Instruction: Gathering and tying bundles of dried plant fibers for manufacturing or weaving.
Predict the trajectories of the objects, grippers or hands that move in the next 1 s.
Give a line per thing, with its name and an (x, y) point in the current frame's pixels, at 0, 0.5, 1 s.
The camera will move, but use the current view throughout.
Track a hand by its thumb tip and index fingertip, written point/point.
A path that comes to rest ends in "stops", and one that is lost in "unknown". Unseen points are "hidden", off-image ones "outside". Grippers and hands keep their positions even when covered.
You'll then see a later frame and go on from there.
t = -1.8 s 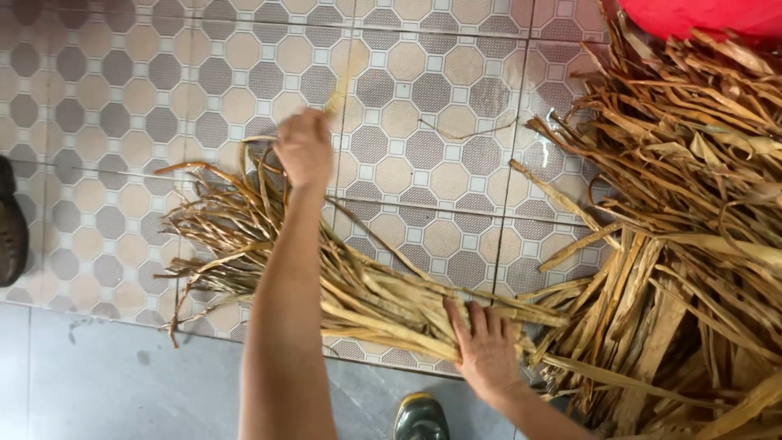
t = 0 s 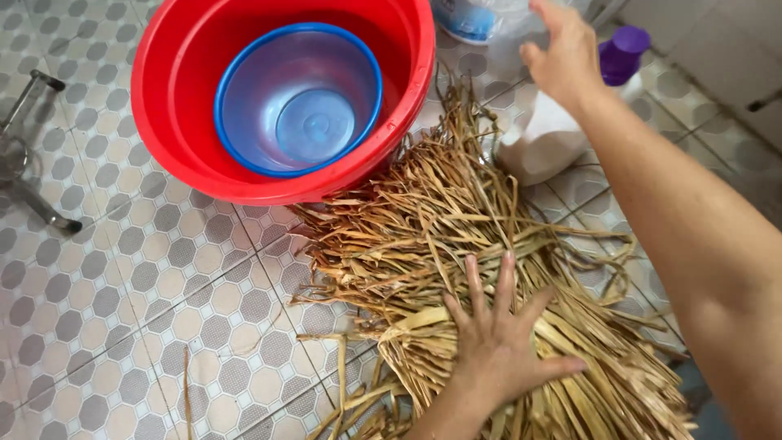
clear plastic sheet: (519, 37) (475, 31) hidden
left hand: (584, 375)/(548, 291) (583, 370)/(550, 292) (538, 316)/(488, 239)

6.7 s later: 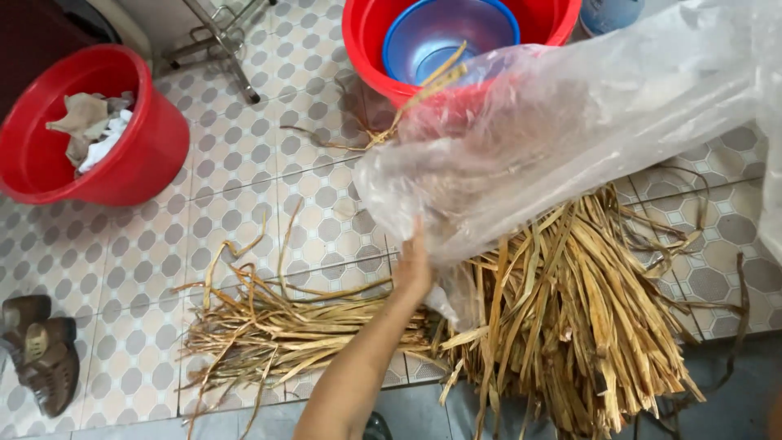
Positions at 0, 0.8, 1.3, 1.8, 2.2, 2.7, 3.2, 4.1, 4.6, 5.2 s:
bundle of dried fibers with dark tips: (305, 336) (305, 336) (305, 336) (305, 336) (305, 336) (305, 336) (308, 332) (328, 326) (422, 200) (238, 217)
clear plastic sheet: (550, 134) (327, 237) (215, 289) (256, 287) (283, 280) (254, 286) (241, 282) (241, 282) (241, 282) (254, 284)

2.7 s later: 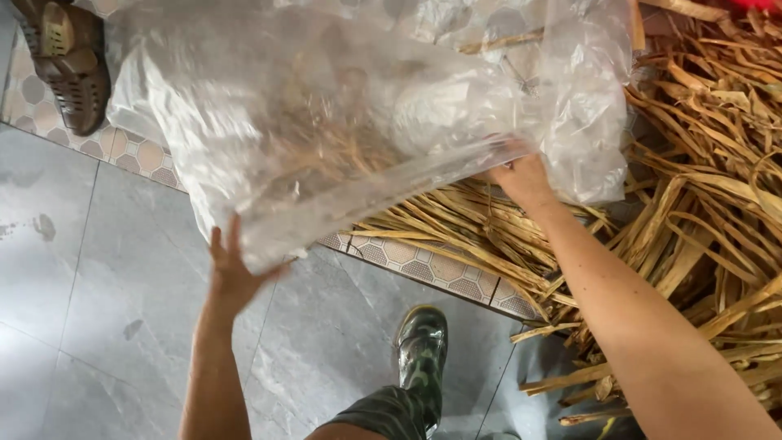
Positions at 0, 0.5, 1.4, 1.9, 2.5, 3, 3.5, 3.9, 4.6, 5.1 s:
bundle of dried fibers with dark tips: (403, 196) (403, 192) (448, 209) (687, 66) outside (357, 50) (359, 91) (359, 91) (353, 129) (373, 138)
clear plastic sheet: (367, 116) (357, 108) (357, 108) (357, 108) (350, 97) (356, 98) (354, 112) (405, 128) (442, 101) (442, 101)
left hand: (282, 267)/(237, 218) (442, 308)/(436, 304) (515, 272)/(516, 261) outside (395, 251)/(424, 196) (436, 273)/(456, 238) (272, 209)/(211, 211) (252, 269)/(247, 271) (372, 191)/(337, 198) (439, 196)/(369, 187)
right hand: (478, 164)/(486, 144) (450, 226)/(477, 184) (507, 282)/(510, 231) outside (416, 109)/(448, 7) (401, 150)/(425, 85) (552, 128)/(593, 88) (748, 122)/(752, 94) (425, 219)/(439, 181) (460, 233)/(470, 199)

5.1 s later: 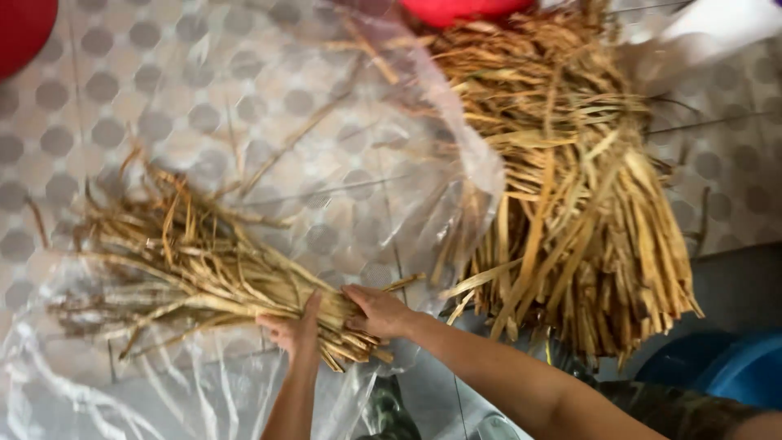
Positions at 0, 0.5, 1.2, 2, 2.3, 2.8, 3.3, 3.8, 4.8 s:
bundle of dried fibers with dark tips: (226, 281) (284, 306) stops
bundle of broad golden dried fibers: hidden hidden (586, 216) (583, 240) (519, 242) (548, 234) (430, 254) (637, 142) outside
left hand: (320, 290)/(254, 313) (287, 292)/(261, 268) (557, 263)/(518, 228) (591, 194)/(535, 190) (539, 236)/(516, 219) (573, 264)/(510, 230) (444, 290)/(433, 273) (672, 252)/(634, 178) outside
right hand: (348, 318)/(344, 283) (694, 152)/(684, 142) (648, 199)/(651, 197) (588, 246)/(594, 212) (539, 285)/(538, 238) (609, 161)/(596, 137) (627, 121)/(620, 115) (734, 354)/(626, 159) outside

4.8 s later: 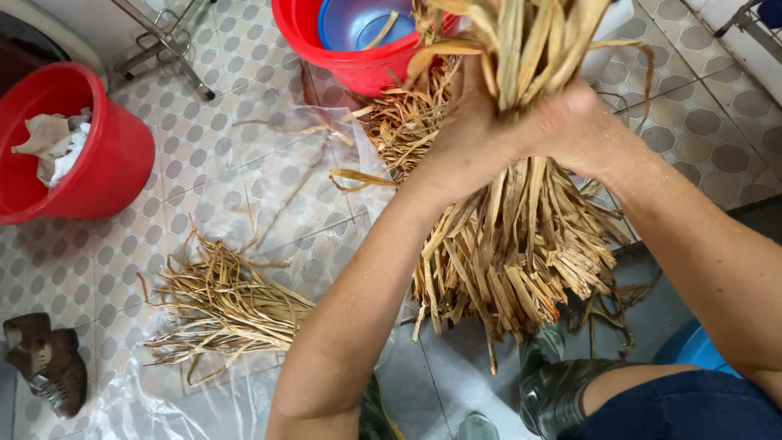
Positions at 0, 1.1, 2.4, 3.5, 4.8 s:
bundle of broad golden dried fibers: (525, 98) (500, 130) (435, 237) (389, 215) (230, 187)
broad dried fiber strand: hidden (471, 261) (337, 266) hidden hidden
left hand: (565, 106)/(493, 31) (526, 131)/(482, 87) (351, 264)/(361, 257) (384, 277)/(358, 254) (264, 219)/(274, 220)
right hand: (502, 154)/(492, 101) (471, 146)/(466, 137) (421, 245)/(418, 237) (359, 284)/(357, 263) (362, 222)/(351, 215)

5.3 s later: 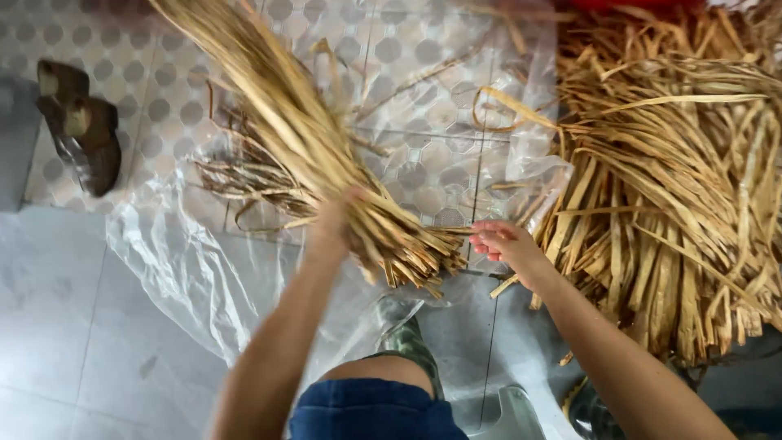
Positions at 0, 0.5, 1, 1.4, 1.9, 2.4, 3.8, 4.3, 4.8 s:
bundle of dried fibers with dark tips: (281, 183) (291, 197) (294, 203) (304, 200) (327, 176) (341, 176) (344, 184) (353, 188) (347, 199)
bundle of broad golden dried fibers: (305, 134) (341, 180) (353, 188) (352, 179) (364, 166) (369, 168) (370, 174) (372, 182) (359, 200)
left hand: (360, 189)/(360, 194) (409, 227)/(404, 232) (389, 256)/(381, 271) (427, 257)/(414, 256) (416, 224)/(441, 196) (425, 222)/(435, 209) (434, 214)/(437, 192) (450, 216)/(429, 210) (440, 240)/(409, 232)
right hand: (482, 234)/(474, 229) (410, 251)/(417, 225) (396, 253)/(415, 221) (417, 258)/(421, 211) (448, 238)/(455, 222) (454, 224)/(456, 224) unknown

